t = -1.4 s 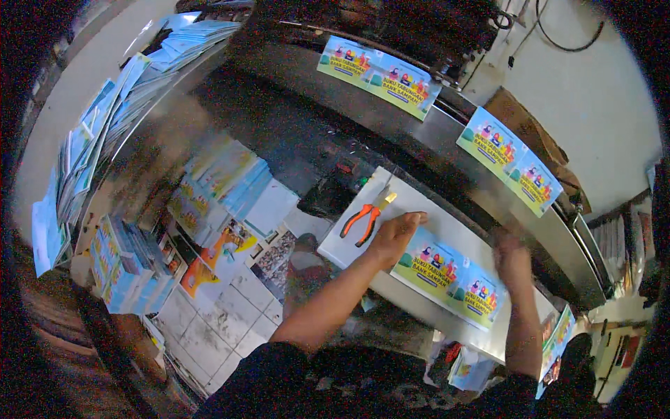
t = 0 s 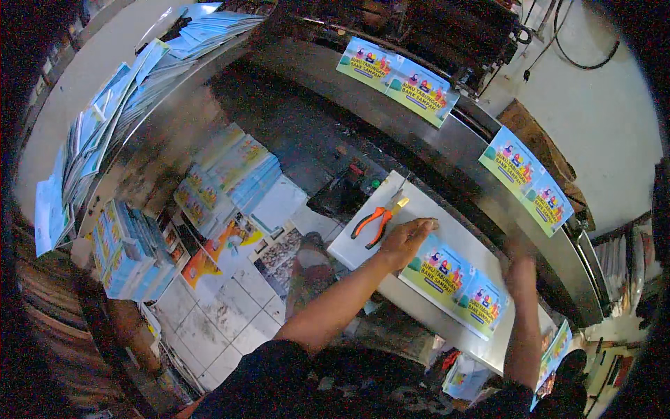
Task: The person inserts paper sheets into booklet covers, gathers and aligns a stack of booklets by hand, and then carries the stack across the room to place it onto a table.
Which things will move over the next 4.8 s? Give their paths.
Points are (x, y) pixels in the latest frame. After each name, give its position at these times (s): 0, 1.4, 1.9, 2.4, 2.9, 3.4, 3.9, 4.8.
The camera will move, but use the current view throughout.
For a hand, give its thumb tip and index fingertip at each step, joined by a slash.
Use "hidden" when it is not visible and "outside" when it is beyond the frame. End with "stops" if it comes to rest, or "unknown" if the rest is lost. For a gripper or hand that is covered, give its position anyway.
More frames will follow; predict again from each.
colorful booklet: hidden (458, 285) (456, 274) (580, 128) (517, 169) stops
colorful booklet: hidden hidden hidden (454, 282) (454, 282) (455, 271) (546, 136) (399, 79)
right hand: (504, 257)/(506, 241) (498, 265)/(505, 247) (468, 310)/(472, 287) (587, 183)/(597, 159) (466, 300)/(478, 270) (489, 298)/(484, 285) (557, 177)/(556, 161) (497, 287)/(496, 277)

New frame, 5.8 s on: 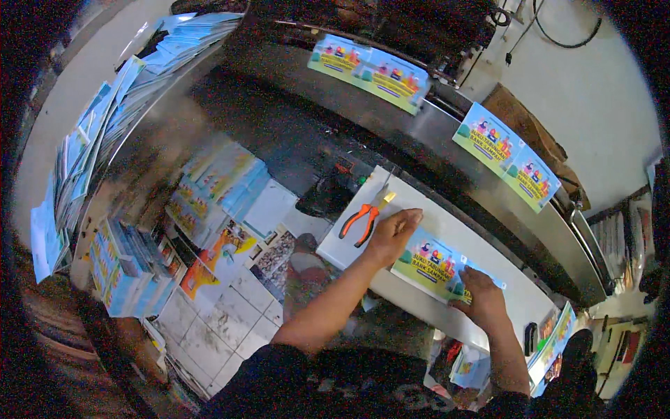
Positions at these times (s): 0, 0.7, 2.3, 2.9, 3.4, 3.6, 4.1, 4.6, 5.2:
colorful booklet: (448, 272) (477, 234) (375, 76) (375, 76) hidden hidden hidden hidden hidden
colorful booklet: hidden (445, 278) (537, 125) (374, 76) (374, 76) (374, 76) (374, 76) (374, 76) hidden
colorful booklet: hidden hidden (451, 276) (448, 274) (538, 177) (538, 121) (388, 86) stops
colorful booklet: hidden hidden hidden hidden (449, 275) (449, 275) (446, 273) (450, 269) (540, 155)
right hand: (455, 306)/(465, 272) (533, 242)/(531, 226) (564, 164)/(564, 148) (452, 306)/(460, 272) (575, 198)/(576, 182) (553, 162)/(551, 139) (452, 306)/(461, 271) (457, 304)/(460, 276) (586, 188)/(587, 178)

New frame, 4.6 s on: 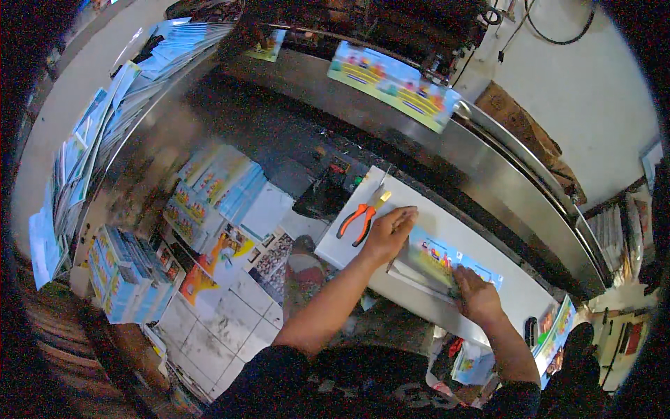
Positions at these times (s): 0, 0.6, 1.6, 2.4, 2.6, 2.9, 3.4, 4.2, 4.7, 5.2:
colorful booklet: (448, 266) (534, 151) (468, 297) (441, 300) (440, 300) (438, 300) (450, 293) (482, 254) (508, 168) (508, 168)
colorful booklet: hidden (460, 277) (460, 277) (460, 277) (460, 277) (460, 277) (460, 277) (460, 277) (460, 277) (443, 295)
left hand: (414, 219)/(413, 211) (414, 221)/(413, 213) (399, 276)/(409, 260) (387, 237)/(385, 226) (384, 237)/(381, 226) (386, 237)/(382, 228) (396, 257)/(389, 233) (399, 272)/(400, 242) (390, 227)/(389, 217) (395, 218)/(398, 212)
right hand: (456, 300)/(458, 273) (580, 181)/(581, 171) (500, 285)/(493, 263) (433, 333)/(447, 306) (431, 334)/(446, 308) (430, 328)/(445, 307) (476, 287)/(475, 275) (518, 247)/(517, 231) (487, 216)/(492, 191) (432, 332)/(442, 307)

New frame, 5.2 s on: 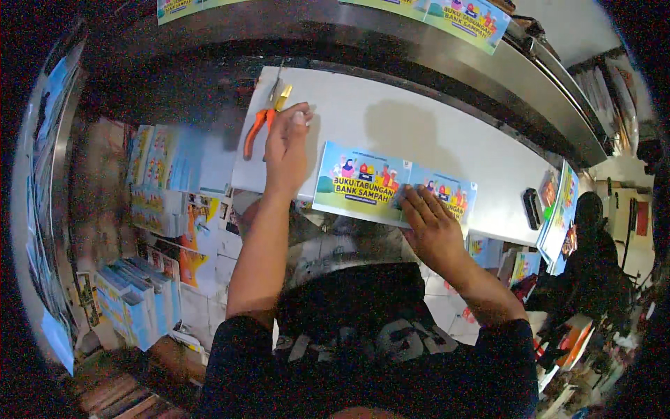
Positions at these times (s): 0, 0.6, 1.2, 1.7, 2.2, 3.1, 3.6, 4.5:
colorful booklet: (396, 191) (373, 189) (420, 3) (425, 6) (425, 6) outside (212, 6) (278, 183)
left hand: (300, 117)/(307, 108) (317, 131)/(313, 119) (324, 132)/(317, 118) (326, 132)/(316, 116) (328, 134)/(319, 119) (205, 7)/(211, 9) (165, 19)/(161, 23) (170, 240)/(160, 214)
right hand: (406, 236)/(407, 203) (426, 217)/(422, 194) (448, 32)/(427, 9) (412, 85)/(425, 80) (415, 89)/(426, 81) (431, 100)/(436, 96) (444, 112)/(453, 106) (374, 188)/(374, 140)

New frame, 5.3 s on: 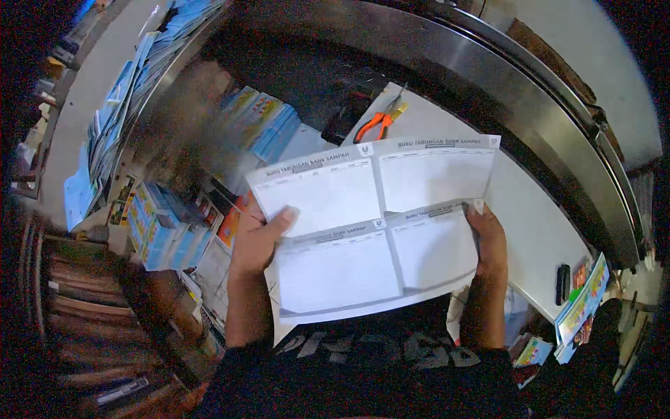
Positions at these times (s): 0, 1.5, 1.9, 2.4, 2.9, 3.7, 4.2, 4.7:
colorful booklet: (379, 225) (262, 169) (176, 176) (126, 141) outside hidden hidden hidden
small bunch of blue booklets: hidden hidden (103, 35) (103, 35) (103, 35) (103, 35) (102, 79) hidden
left hand: (292, 212)/(291, 192) (188, 135)/(184, 135) (139, 146)/(139, 138) (86, 116)/(84, 128) (89, 65)/(90, 60) (102, 131)/(93, 140) (113, 133)/(103, 145) (103, 138)/(92, 145)
right hand: (470, 206)/(459, 196) (333, 139)/(324, 130) (165, 142)/(176, 142) (176, 116)/(190, 113) outside (151, 83)/(165, 75) (154, 114)/(166, 109) (130, 44)/(135, 40)

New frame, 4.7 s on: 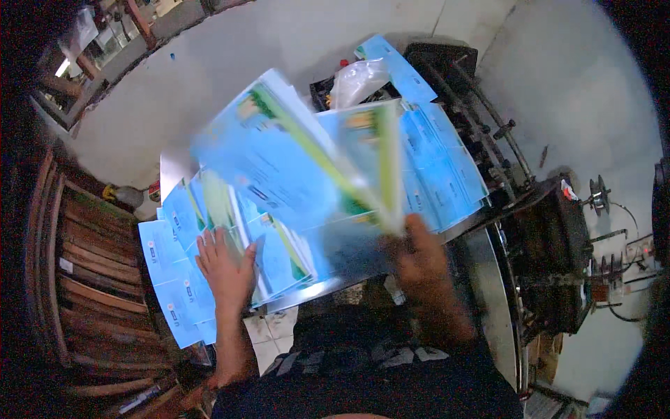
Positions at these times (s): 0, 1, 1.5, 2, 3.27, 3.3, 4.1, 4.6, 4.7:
small bunch of blue booklets: (298, 157) (445, 152) (460, 152) (462, 142) (445, 125) stops
blue booklet: (356, 189) (339, 191) (420, 156) (413, 161) hidden hidden hidden hidden hidden
stack of blue booklets: (440, 168) (440, 168) (440, 168) (440, 168) (404, 178) (404, 178) (409, 179) stops
left hand: (248, 248)/(217, 231) (313, 195)/(297, 191) (416, 154)/(400, 148) (408, 168)/(388, 166) (378, 197)/(340, 183) (385, 195)/(347, 182) (372, 209)/(340, 198) (358, 206)/(333, 197) (384, 211)/(360, 203)
right hand: (389, 241)/(392, 224) (441, 173)/(454, 156) (454, 167)/(455, 154) (448, 171)/(450, 156) (446, 163)/(453, 154) stops

